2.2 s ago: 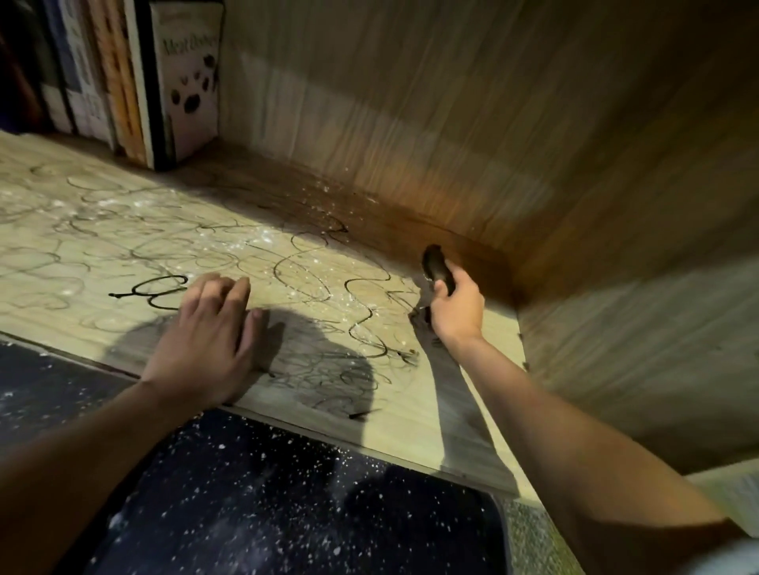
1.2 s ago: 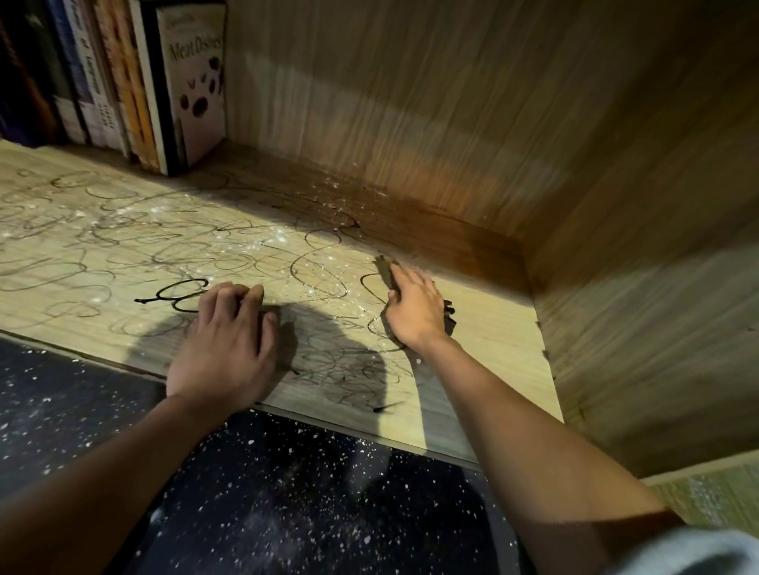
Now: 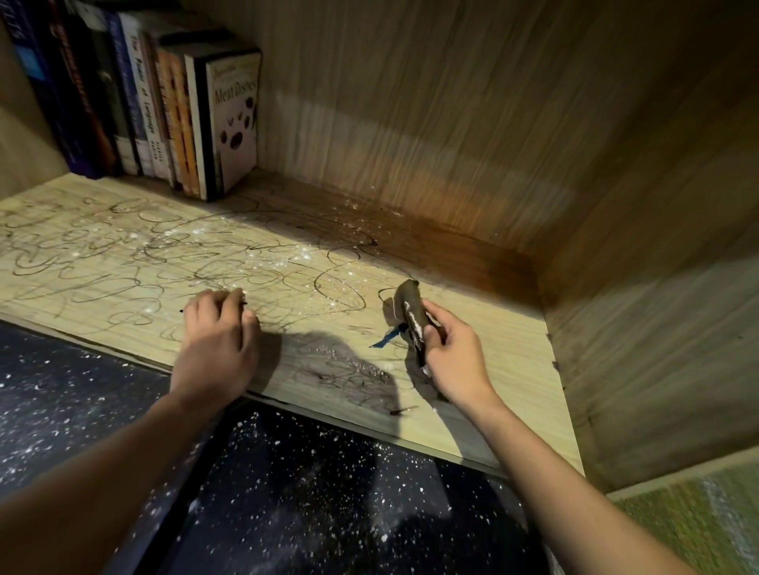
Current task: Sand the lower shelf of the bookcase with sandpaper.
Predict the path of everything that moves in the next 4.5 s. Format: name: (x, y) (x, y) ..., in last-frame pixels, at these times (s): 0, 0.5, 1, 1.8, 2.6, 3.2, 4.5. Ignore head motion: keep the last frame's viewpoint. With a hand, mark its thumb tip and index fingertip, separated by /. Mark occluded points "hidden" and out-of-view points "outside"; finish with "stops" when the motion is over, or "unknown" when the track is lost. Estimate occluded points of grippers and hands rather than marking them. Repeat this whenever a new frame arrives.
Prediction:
dark folded sandpaper: (413, 318) (364, 353) (380, 385) (352, 374) (396, 369) (356, 371) (495, 302)
left hand: (252, 310)/(236, 294) (258, 317)/(241, 302) (254, 323)/(239, 305) (248, 330)/(229, 303) (254, 330)/(237, 302) (255, 338)/(238, 314) (303, 265)/(290, 246)
right hand: (423, 325)/(417, 293) (380, 352)/(370, 323) (360, 404)/(363, 355) (352, 367)/(323, 357) (385, 382)/(381, 338) (348, 378)/(325, 341) (477, 285)/(475, 278)

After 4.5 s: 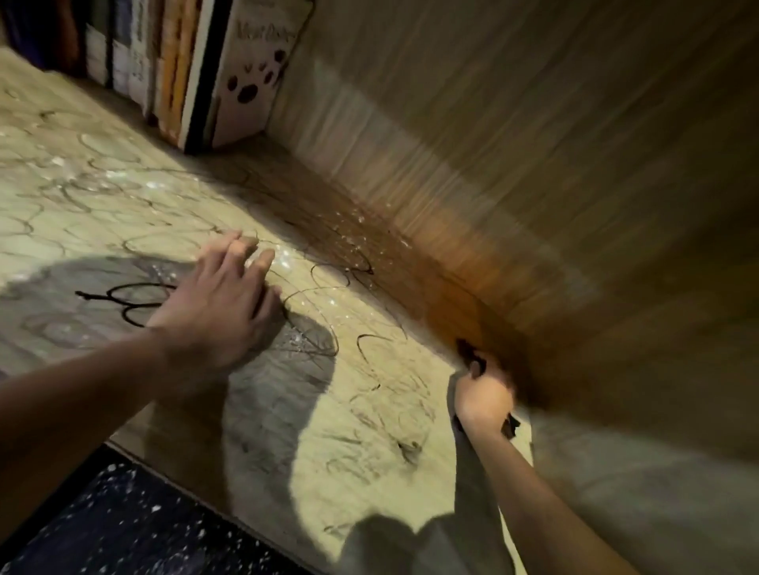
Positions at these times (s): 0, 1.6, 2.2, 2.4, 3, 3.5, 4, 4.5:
dark folded sandpaper: (484, 385) (459, 305) (443, 299) (478, 329) (451, 327) (450, 366) (445, 363) (457, 381)
left hand: (277, 280)/(268, 244) (290, 304)/(300, 282) (300, 294)/(305, 278) (301, 294)/(305, 282) (305, 294)/(304, 285) (298, 303)/(302, 283) (296, 288)/(307, 276) (294, 292)/(312, 270)
right hand: (470, 359)/(469, 348) (448, 297)/(442, 276) (447, 299)/(440, 282) (476, 319)/(472, 302) (440, 320)/(440, 307) (436, 356)/(432, 342) (444, 355)/(435, 332) (447, 377)/(441, 348)

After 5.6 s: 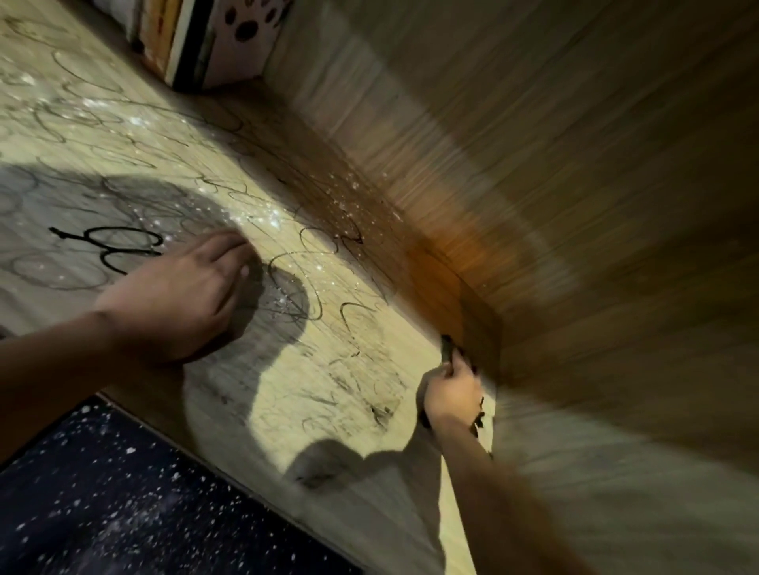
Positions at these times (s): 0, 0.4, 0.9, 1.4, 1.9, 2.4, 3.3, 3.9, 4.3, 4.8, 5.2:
dark folded sandpaper: (452, 379) (444, 389) (451, 382) (443, 391) (416, 383) (429, 391) (428, 409) (386, 429) (434, 444) (435, 453) (427, 503)
left hand: (250, 274)/(251, 249) (235, 297)/(237, 266) (233, 307)/(237, 273) stops
right hand: (440, 362)/(448, 342) (437, 372)/(441, 347) (445, 367)/(446, 341) (428, 374)/(428, 342) (402, 371)/(404, 331) (413, 393)/(412, 344) (415, 404)/(416, 355) (379, 442)/(370, 375) (409, 445)/(434, 388) (403, 459)/(415, 394) (416, 523)/(397, 461)

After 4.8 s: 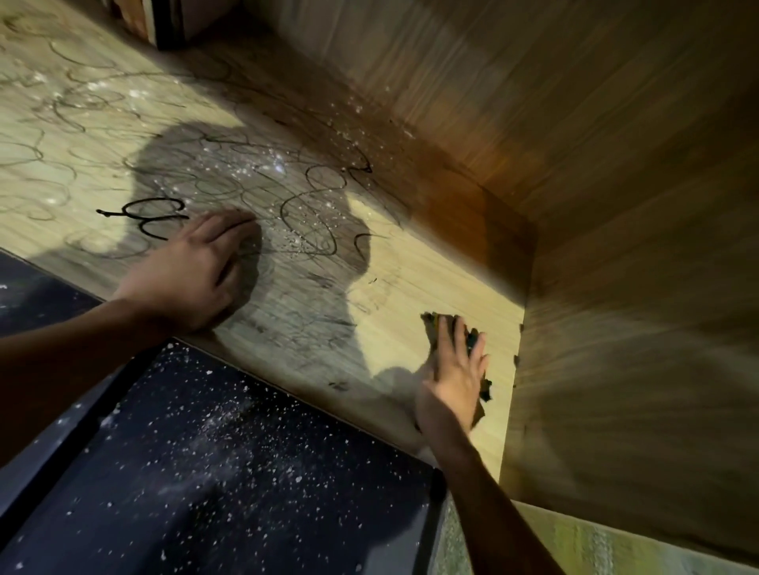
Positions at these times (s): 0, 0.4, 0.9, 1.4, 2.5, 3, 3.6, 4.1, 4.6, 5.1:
dark folded sandpaper: (454, 360) (447, 400) (411, 422) (380, 401) (474, 358) (472, 358) (459, 284) (410, 266) (423, 272) (383, 280)
left hand: (248, 261)/(254, 229) (250, 258)/(253, 226) (250, 258)/(254, 227) (247, 259)/(253, 226) (251, 263)/(250, 228) (253, 263)/(250, 215) (250, 253)/(249, 205) (250, 251)/(250, 207) (250, 246)/(249, 201) (249, 252)/(248, 206)
right hand: (426, 367)/(432, 312) (440, 415)/(418, 369) (420, 455)/(369, 407) (402, 423)/(365, 382) (464, 344)/(483, 320) (456, 338)/(471, 308) (437, 274)/(442, 245) (394, 260)/(395, 228) (399, 276)/(396, 242) (358, 267)/(374, 244)

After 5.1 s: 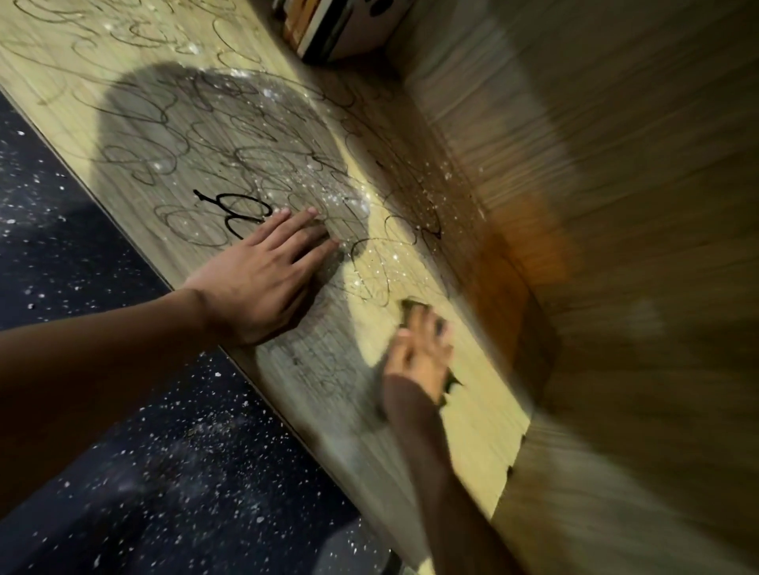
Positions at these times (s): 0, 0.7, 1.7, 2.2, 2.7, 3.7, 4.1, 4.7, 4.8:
dark folded sandpaper: (420, 349) (379, 433) (348, 392) (329, 377) (351, 385) (293, 387) (349, 373) (294, 375) (352, 410)
left hand: (316, 282)/(329, 234) (304, 252)/(320, 203) (301, 246)/(306, 196) (304, 245)/(307, 197) (303, 242)/(306, 198) (302, 237)/(309, 194) (300, 243)/(310, 195) (299, 234)/(309, 189) (298, 231)/(307, 188)
right hand: (404, 328)/(423, 309) (379, 441)/(383, 399) (332, 405)/(337, 353) (301, 369)/(334, 316) (323, 395)/(347, 331) (289, 400)/(273, 343) (315, 371)/(339, 315) (279, 401)/(270, 340) (336, 430)/(327, 376)

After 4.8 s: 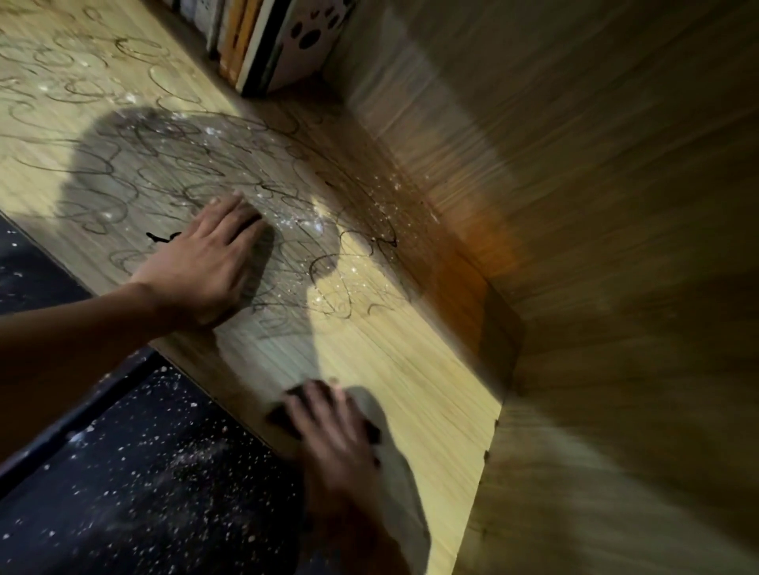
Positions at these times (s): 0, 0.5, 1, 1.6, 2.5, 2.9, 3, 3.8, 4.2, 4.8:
dark folded sandpaper: (325, 420) (289, 407) (310, 419) (409, 413) (388, 342) (410, 316) (412, 305) (370, 306) (415, 300) (454, 273)
left hand: (254, 259)/(260, 217) (259, 260)/(259, 216) (258, 258)/(259, 218) (262, 249)/(253, 207) (271, 249)/(271, 213) (271, 250)/(273, 207) (270, 250)/(276, 205) (262, 259)/(267, 218) stops
right hand: (312, 441)/(298, 391) (288, 430)/(264, 389) (294, 436)/(273, 397) (404, 401)/(402, 365) (375, 321)/(383, 291) (400, 281)/(422, 269) (404, 275)/(423, 261) (357, 286)/(362, 256) (403, 287)/(415, 257) (451, 250)/(456, 244)

